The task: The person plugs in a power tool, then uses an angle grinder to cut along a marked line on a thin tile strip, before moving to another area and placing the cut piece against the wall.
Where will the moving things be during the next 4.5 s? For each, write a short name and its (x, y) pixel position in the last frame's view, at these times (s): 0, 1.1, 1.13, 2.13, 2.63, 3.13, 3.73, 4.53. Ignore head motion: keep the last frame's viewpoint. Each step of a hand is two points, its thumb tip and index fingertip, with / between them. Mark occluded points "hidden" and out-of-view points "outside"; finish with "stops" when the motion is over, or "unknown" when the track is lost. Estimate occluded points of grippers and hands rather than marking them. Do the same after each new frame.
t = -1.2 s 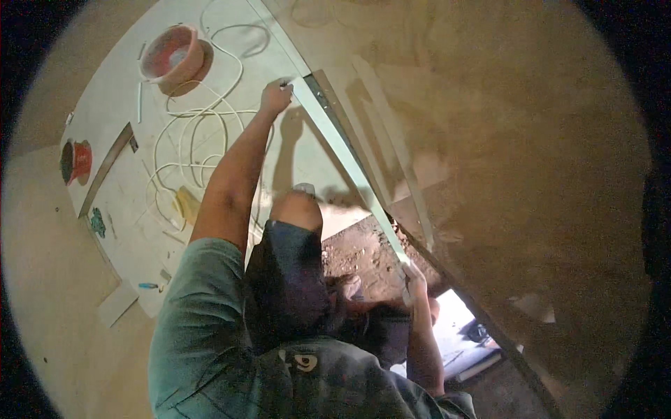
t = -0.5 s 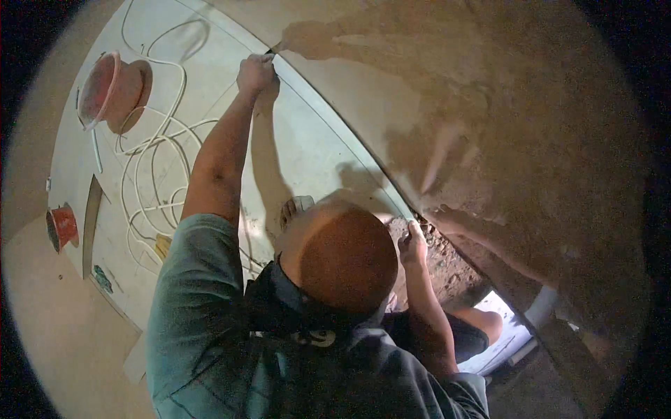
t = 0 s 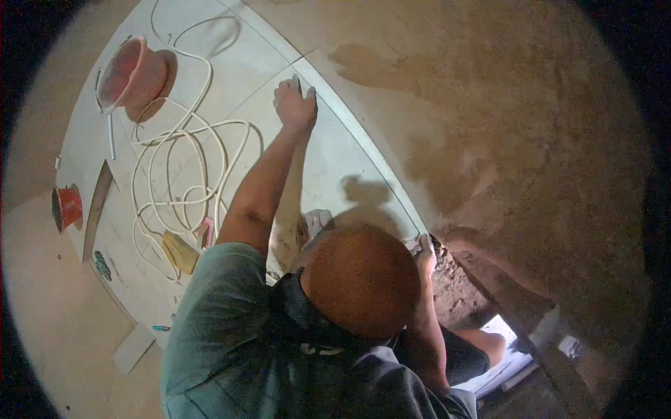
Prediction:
left hand: (309, 90)/(297, 83) (307, 80)/(294, 72) (307, 80)/(294, 72) (314, 81)/(296, 69) (310, 80)/(290, 69) (307, 76)/(297, 65) (299, 73)/(292, 59) (298, 72)/(295, 57)

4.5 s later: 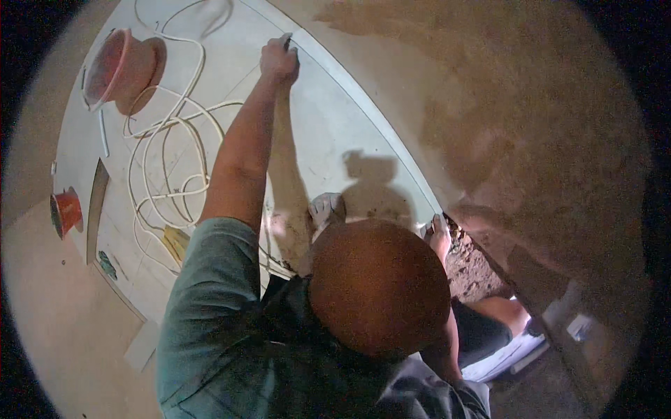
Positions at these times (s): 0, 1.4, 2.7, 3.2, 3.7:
left hand: (290, 48)/(286, 34) (276, 49)/(272, 34) unknown
right hand: (433, 216)/(432, 211) (426, 214)/(424, 209) outside/(512, 415) outside outside

